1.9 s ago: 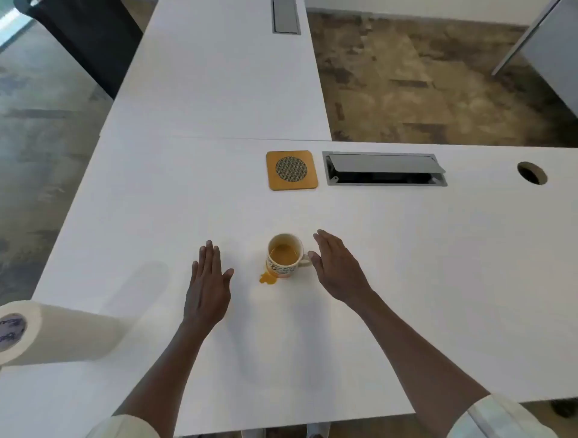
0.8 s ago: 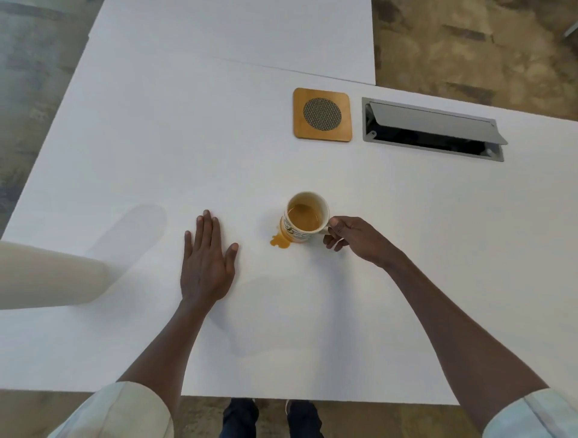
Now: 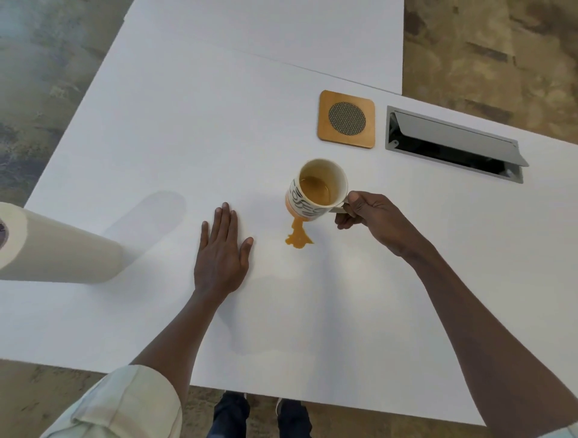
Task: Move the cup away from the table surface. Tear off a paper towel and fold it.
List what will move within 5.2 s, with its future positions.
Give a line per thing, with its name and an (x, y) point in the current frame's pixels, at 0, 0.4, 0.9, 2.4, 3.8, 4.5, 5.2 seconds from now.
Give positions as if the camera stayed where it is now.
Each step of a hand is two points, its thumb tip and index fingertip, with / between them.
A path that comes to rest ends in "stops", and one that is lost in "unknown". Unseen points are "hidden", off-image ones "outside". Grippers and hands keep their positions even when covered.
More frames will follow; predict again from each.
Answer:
patterned coffee mug: (317, 190) (283, 158) (237, 137) (215, 144) stops
white paper towel roll: (52, 247) (52, 247) (52, 247) (52, 247) (59, 254) (70, 257) (65, 259)
left hand: (246, 238)/(228, 213) (246, 238)/(229, 213) (246, 238)/(230, 213) (246, 238)/(230, 212) (68, 239)/outside (86, 269)/(18, 207) (80, 275)/(16, 196)
right hand: (349, 193)/(347, 219) (317, 162)/(318, 187) (265, 141)/(262, 162) (267, 141)/(266, 154) (104, 241)/(115, 215) (60, 259)/(48, 214) (64, 229)/(48, 221)

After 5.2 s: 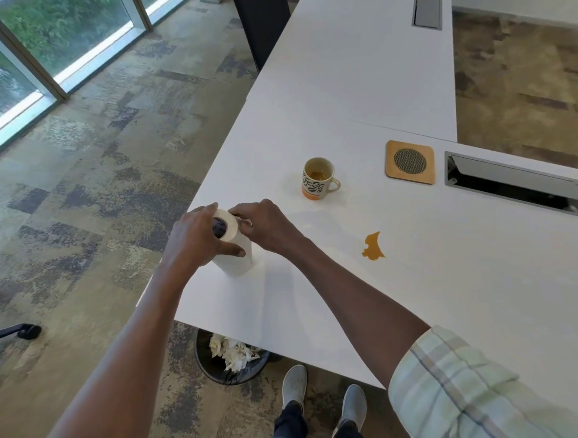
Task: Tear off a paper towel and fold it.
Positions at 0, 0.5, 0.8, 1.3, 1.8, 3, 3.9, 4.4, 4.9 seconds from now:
white paper towel roll: (231, 244) (234, 242) (226, 244) (217, 248) (213, 250) (215, 248) (202, 243) stops
white paper towel sheet: hidden (253, 232) (261, 235) (269, 243) (269, 249) (307, 264) (348, 218) (378, 224) (392, 215)
left hand: (246, 252)/(213, 203) (257, 251)/(227, 205) (236, 242)/(206, 204) (205, 266)/(202, 212) (216, 257)/(204, 219) (214, 259)/(208, 220) (311, 203)/(277, 205) (346, 220)/(340, 209) (353, 215)/(356, 207)
right hand: (244, 222)/(233, 217) (272, 212)/(258, 212) (292, 217)/(279, 219) (315, 222)/(303, 222) (300, 235)/(298, 237) (347, 255)/(345, 258) (392, 252)/(388, 245) (435, 243)/(420, 245) (438, 245)/(433, 238)

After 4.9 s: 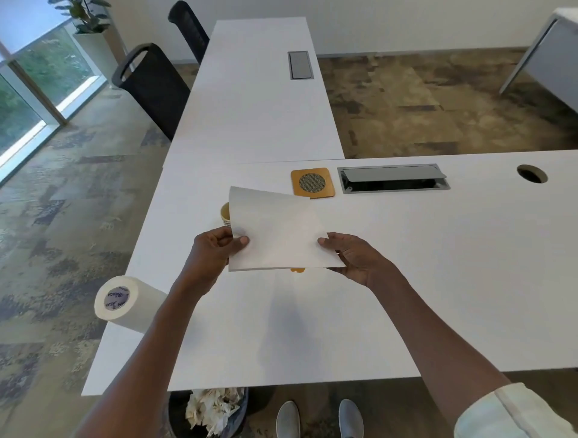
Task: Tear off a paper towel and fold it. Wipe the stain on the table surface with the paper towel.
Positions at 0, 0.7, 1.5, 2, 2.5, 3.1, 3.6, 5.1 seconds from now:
white paper towel sheet: (277, 231) (290, 237) (302, 258) (301, 257) (311, 283) (299, 289) (300, 286) (298, 262)
left hand: (246, 240)/(248, 233) (244, 238)/(246, 232) (263, 240)/(262, 238) (264, 243)/(258, 230) (278, 278)/(268, 266) (264, 290)/(275, 288) (291, 286)/(279, 282) (290, 260)/(279, 255)
right hand: (318, 243)/(314, 239) (330, 236)/(324, 228) (341, 239)/(331, 234) (351, 226)/(338, 224) (344, 268)/(339, 260) (323, 285)/(322, 282) (308, 280)/(318, 281) (307, 258)/(315, 253)

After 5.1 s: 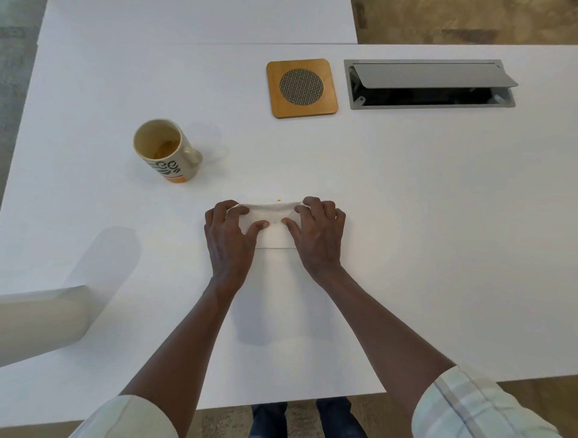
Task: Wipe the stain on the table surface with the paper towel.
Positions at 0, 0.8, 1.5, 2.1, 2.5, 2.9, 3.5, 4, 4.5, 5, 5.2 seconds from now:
white paper towel sheet: (275, 225) (272, 224) (275, 223) (265, 221) (264, 219) (265, 217) (269, 217) (263, 252) (245, 215) (289, 260) (277, 219)
left hand: (263, 222)/(246, 213) (253, 223)/(246, 210) (248, 229)/(245, 205) (248, 229)/(243, 199) (228, 214)/(227, 199) (181, 285)/(175, 262) (186, 284)/(176, 265) (185, 284)/(168, 262) stops
right hand: (290, 219)/(302, 211) (297, 224)/(277, 204) (284, 232)/(314, 203) (276, 223)/(282, 200) (254, 227)/(274, 199) (274, 230)/(271, 199) (264, 219)/(268, 202) (267, 266)/(258, 245) (250, 223)/(240, 201) (308, 273)/(288, 250) (287, 232)/(275, 209)

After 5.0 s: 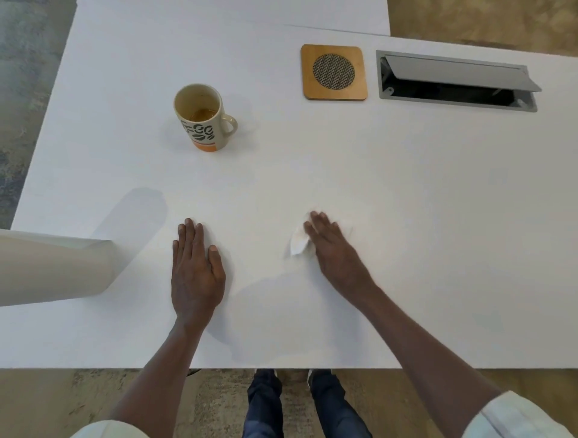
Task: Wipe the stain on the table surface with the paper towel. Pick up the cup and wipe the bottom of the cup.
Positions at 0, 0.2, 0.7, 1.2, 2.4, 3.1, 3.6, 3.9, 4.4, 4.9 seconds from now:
patterned coffee mug: (202, 117) (202, 117) (202, 117) (202, 117) (202, 117) (202, 117) (202, 113) (201, 112) (185, 97) (132, 77)
white paper towel sheet: (311, 236) (302, 196) (283, 258) (328, 172) (283, 248) (259, 233) (309, 230) (328, 186) (291, 138) (218, 116)
left hand: (207, 248)/(194, 227) (208, 248)/(194, 226) (206, 249)/(194, 226) (205, 248)/(193, 227) (212, 237)/(199, 219) (244, 139)/(230, 138) (231, 111)/(248, 123) (230, 115)/(242, 115) (199, 117)/(212, 119) (135, 93)/(154, 106)
right hand: (328, 250)/(310, 226) (310, 208)/(301, 185) (299, 265)/(276, 244) (332, 176)/(325, 159) (297, 250)/(271, 233) (276, 226)/(252, 209) (325, 224)/(305, 211) (338, 176)/(320, 169) (299, 146)/(298, 119) (232, 120)/(225, 118)

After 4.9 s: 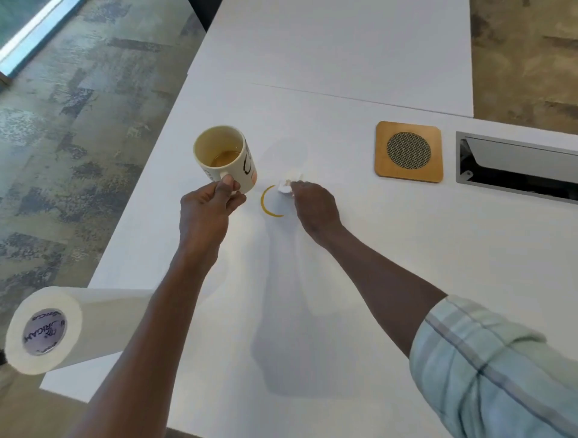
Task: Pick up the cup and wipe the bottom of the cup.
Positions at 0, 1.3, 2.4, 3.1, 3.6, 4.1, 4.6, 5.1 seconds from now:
patterned coffee mug: (226, 159) (227, 159) (232, 145) (232, 152) (245, 161) (259, 168) (264, 162) (254, 155)
white paper towel sheet: (290, 187) hidden (285, 213) (279, 252) (321, 222) (302, 188) hidden hidden
left hand: (227, 178)/(240, 189) (227, 183)/(240, 194) (232, 168)/(244, 180) (228, 176)/(242, 191) (240, 188)/(254, 204) (249, 194)/(265, 211) (250, 184)/(262, 219) (239, 176)/(253, 211)
right hand: (302, 193)/(295, 189) (240, 233)/(248, 203) (283, 247)/(284, 214) (304, 254)/(275, 243) (338, 225)/(316, 217) (305, 192)/(308, 169) (284, 183)/(276, 168) (262, 176)/(254, 165)

